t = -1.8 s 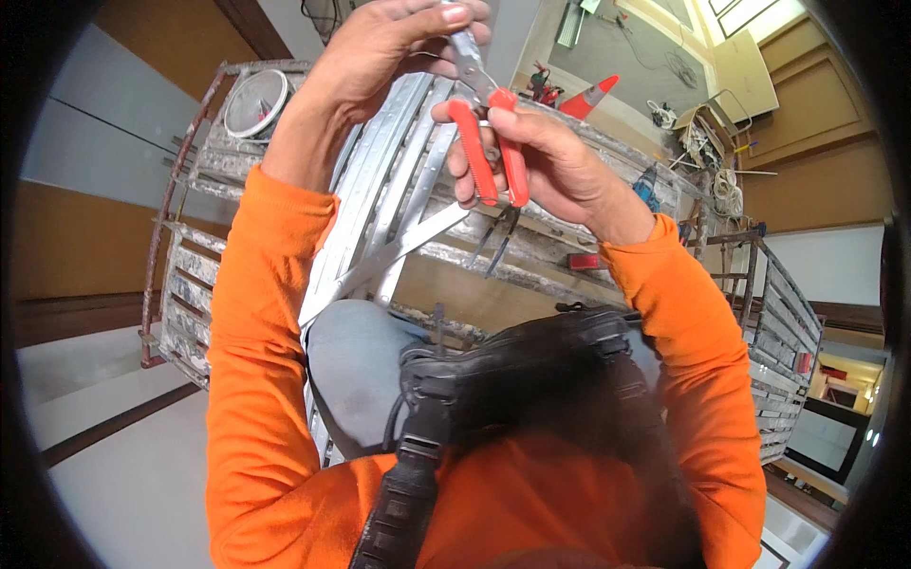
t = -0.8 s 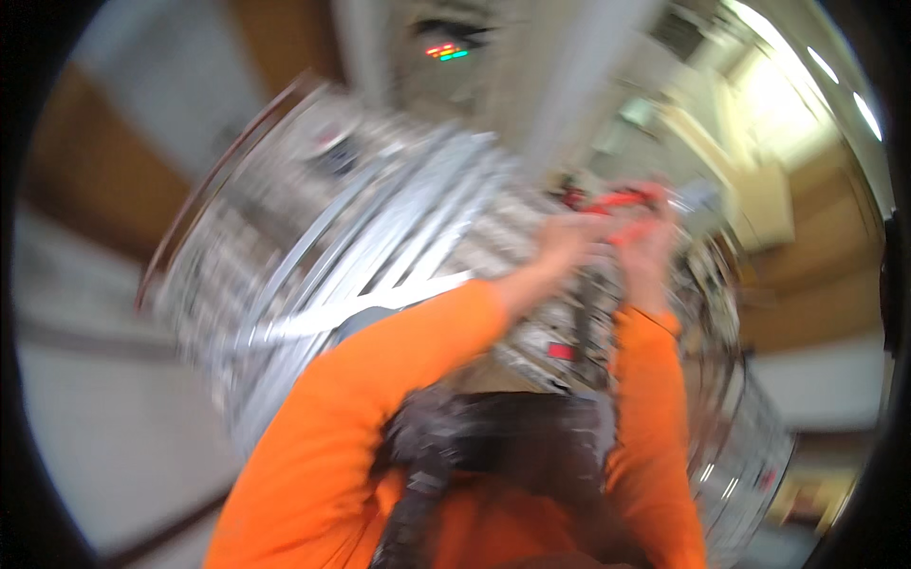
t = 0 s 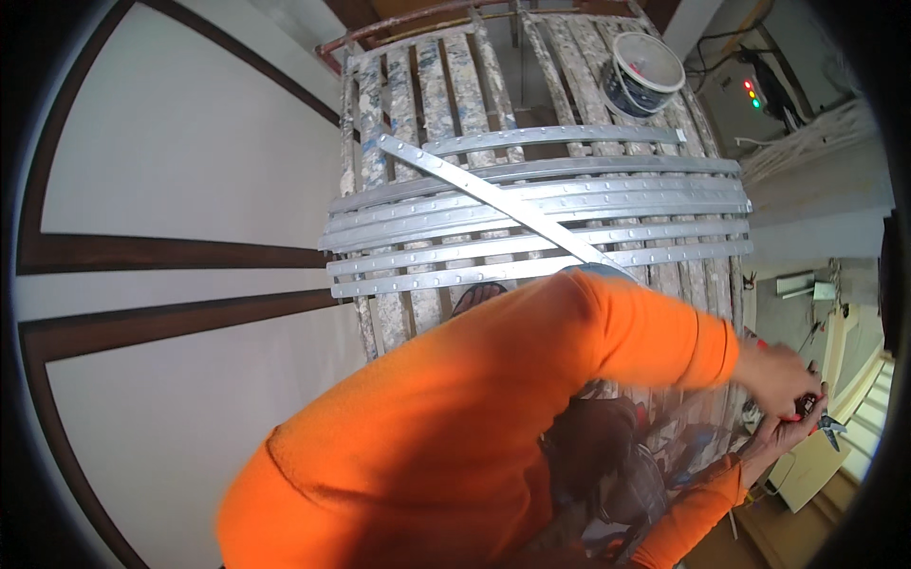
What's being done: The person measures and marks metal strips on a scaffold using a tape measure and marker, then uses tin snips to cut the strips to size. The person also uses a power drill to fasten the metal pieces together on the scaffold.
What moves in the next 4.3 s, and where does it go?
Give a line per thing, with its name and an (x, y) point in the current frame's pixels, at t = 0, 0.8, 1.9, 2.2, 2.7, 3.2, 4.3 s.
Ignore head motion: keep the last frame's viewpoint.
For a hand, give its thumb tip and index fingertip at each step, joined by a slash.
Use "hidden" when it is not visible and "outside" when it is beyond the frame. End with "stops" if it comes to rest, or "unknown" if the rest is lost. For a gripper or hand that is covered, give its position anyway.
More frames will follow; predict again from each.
red-handled tin snips: (809, 410) (793, 406) (802, 402) (807, 402) (798, 433) (787, 425) (804, 448)
galvanized metal strip: (505, 203) (633, 175) (744, 155) (753, 156) (731, 202) (737, 223) (732, 211)
left hand: (788, 412)/(794, 391) (683, 252)/(716, 222) (808, 293)/(831, 264) (823, 319)/(853, 296) (806, 334)/(823, 334) (802, 320)/(823, 341) (798, 342)/(816, 334)
right hand: (825, 398)/(823, 377) (783, 393)/(780, 389) (793, 404)/(803, 395) (788, 402)/(799, 377) (771, 447)/(792, 409) (768, 435)/(787, 407) (788, 456)/(818, 449)

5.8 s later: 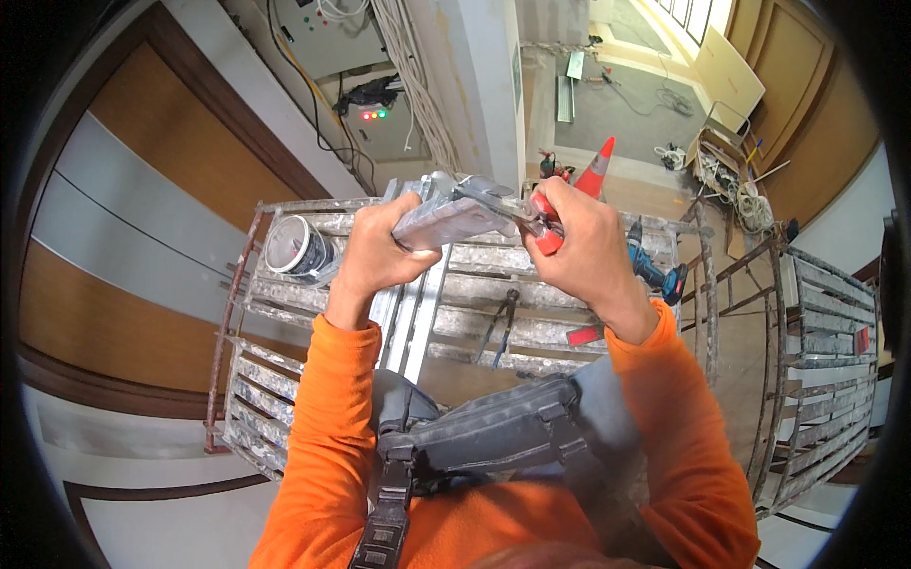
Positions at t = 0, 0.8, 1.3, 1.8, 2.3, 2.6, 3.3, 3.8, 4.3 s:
red-handled tin snips: (527, 218) (537, 224) (537, 232) (534, 218) (516, 226) (484, 252) (500, 263) (521, 231) (514, 237)
galvanized metal strip: (434, 223) (448, 237) (452, 243) (436, 235) (405, 206) (408, 230) (421, 248) (409, 211) (435, 211)
left hand: (432, 241)/(420, 221) (443, 252)/(430, 230) (444, 259)/(434, 237) (450, 263)/(439, 226) (428, 222)/(418, 202) (425, 228)/(416, 224) (432, 239)/(419, 228) (421, 237)/(404, 194) (444, 226)/(434, 194)
right hand: (529, 228)/(543, 208) (540, 240)/(551, 216) (535, 243)/(551, 226) (517, 258)/(511, 234) (507, 254)/(495, 225) (483, 302)/(481, 279) (495, 289)/(513, 282) (507, 263)/(505, 250) (493, 281)/(482, 267)

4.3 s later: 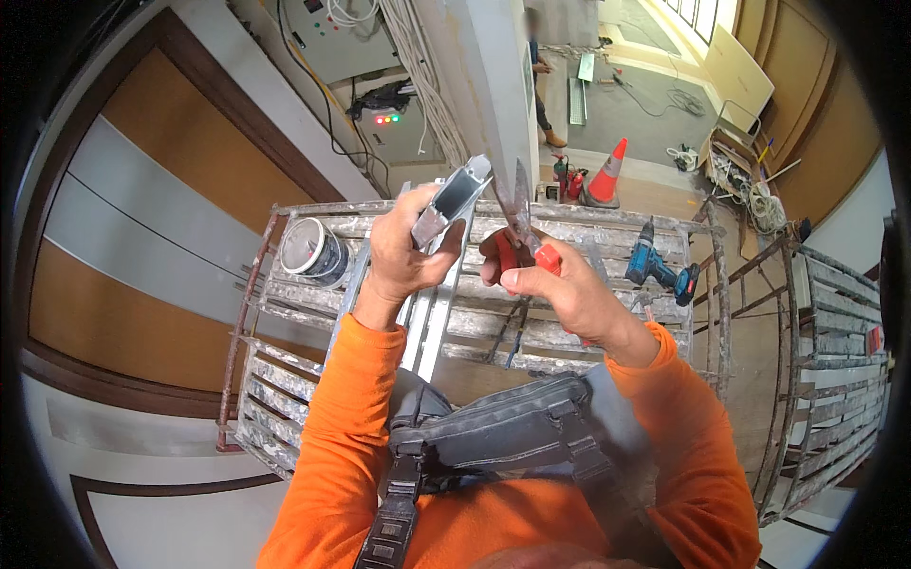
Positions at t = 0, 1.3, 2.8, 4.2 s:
red-handled tin snips: (521, 233) (631, 315) (628, 311) (584, 307)
galvanized metal strip: (444, 209) (577, 287) (569, 290) (511, 305)
left hand: (454, 224)/(442, 192) (560, 292)/(588, 269) (568, 296)/(577, 278) (513, 313)/(515, 292)
right hand: (501, 276)/(491, 263) (617, 337)/(613, 327) (617, 334)/(617, 320) (576, 335)/(561, 299)

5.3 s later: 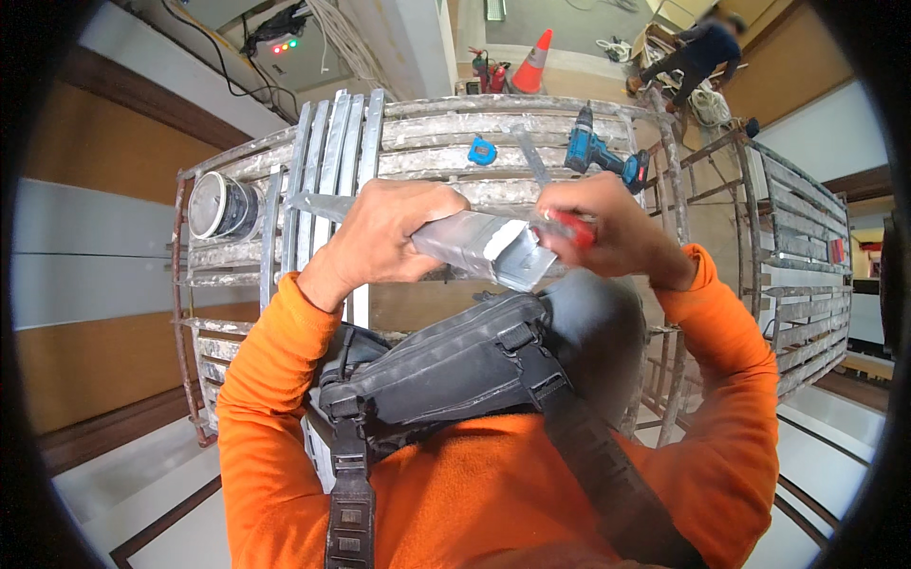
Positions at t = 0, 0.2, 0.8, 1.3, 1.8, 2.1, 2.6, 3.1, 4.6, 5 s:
red-handled tin snips: (558, 228) (558, 211) (592, 121) (622, 115) (609, 124) (649, 162) (623, 135) (615, 124) (621, 79) (652, 162)
galvanized metal strip: (453, 239) (439, 217) (442, 105) (428, 95) (433, 128) (515, 128) (514, 90) (518, 91) (447, 35) (411, 98)
left hand: (448, 244)/(453, 219) (444, 232)/(451, 189) (459, 123)/(438, 76) (460, 111)/(422, 60) (477, 142)/(447, 76) (525, 151)/(524, 102) (518, 105)/(514, 114) (521, 111)/(515, 110) (461, 70)/(450, 67) (394, 130)/(397, 68)
right hand: (545, 243)/(549, 220) (549, 235)/(552, 213) (547, 154)/(562, 110) (575, 149)/(579, 116) (568, 169)/(569, 130) (613, 193)/(617, 154) (594, 162)/(616, 107) (601, 156)/(617, 92) (614, 98)/(630, 64) (640, 174)/(641, 160)

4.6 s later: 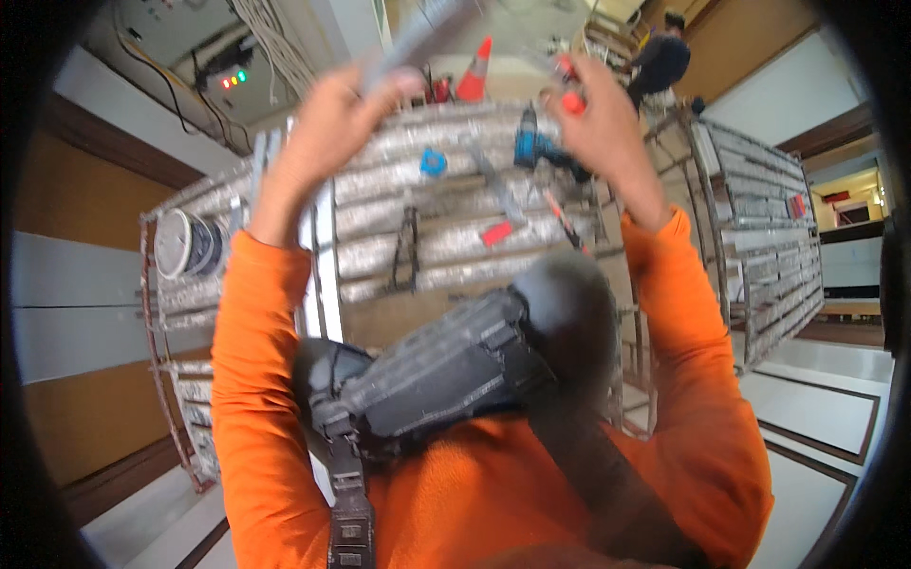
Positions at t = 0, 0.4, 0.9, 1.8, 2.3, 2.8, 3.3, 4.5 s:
red-handled tin snips: (561, 78) (598, 150) (479, 211) stops
galvanized metal strip: (399, 54) (369, 116) (287, 156) (280, 207) (237, 241) (160, 205) (184, 101) (238, 126)
long dark pincers: (407, 245) (407, 245) (407, 245) (425, 223) (398, 114) outside (240, 33) (186, 131)
left hand: (414, 86)/(402, 84) (355, 149)/(353, 89) (296, 179)/(284, 119) (291, 227)/(279, 162) (254, 254)/(240, 202) (206, 170)/(204, 134) (291, 143)/(295, 139) (198, 73)/(213, 64)
right hand: (556, 97)/(569, 63) (588, 164)/(588, 151) (478, 224)/(493, 195) (428, 255)/(429, 229) (487, 138)/(478, 106) (491, 8)/outside (372, 24)/(345, 8) (272, 95)/(274, 102)

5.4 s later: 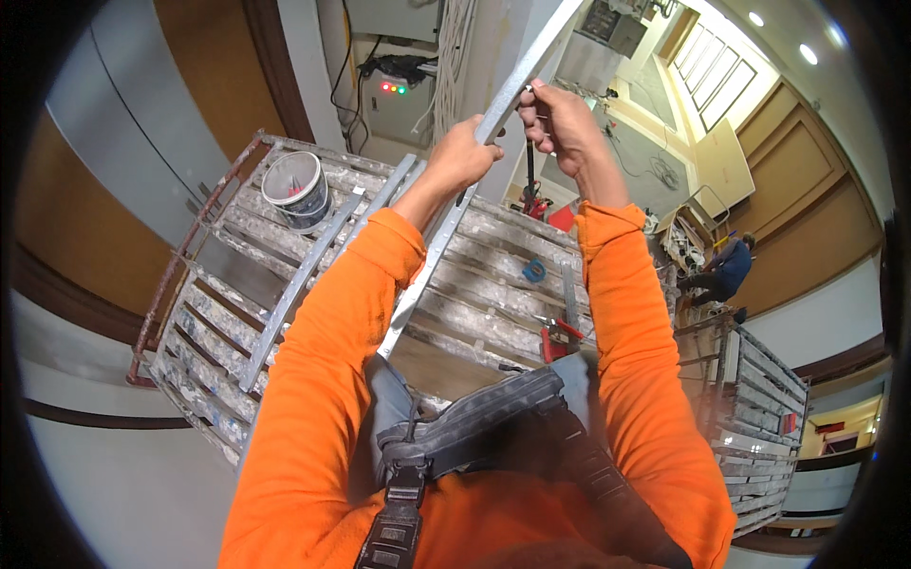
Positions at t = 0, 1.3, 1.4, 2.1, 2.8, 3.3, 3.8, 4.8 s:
galvanized metal strip: (487, 131) (452, 221) (456, 224) (459, 232) (462, 239) (416, 311) (437, 333) (441, 328)
long dark pincers: (532, 142) (507, 208) (520, 212) (532, 214) (485, 258) (432, 327) (442, 344) (439, 349)
blue cordless drill: (615, 301) (615, 301) (615, 301) (615, 301) (607, 296) (614, 291) (553, 288) (508, 304)
left hand: (499, 152)/(492, 135) (517, 193)/(494, 198) (518, 196)/(496, 197) (521, 203)/(515, 193) (485, 252)/(464, 260) (425, 312)/(422, 335) (443, 338)/(443, 353) (447, 339)/(443, 353)
right hand: (535, 81)/(520, 103) (563, 144)/(560, 144) (563, 150)/(562, 151) (574, 174)/(568, 194) (624, 310)/(631, 295) (615, 304)/(626, 291) (542, 301)/(532, 298) (497, 320)/(490, 316)

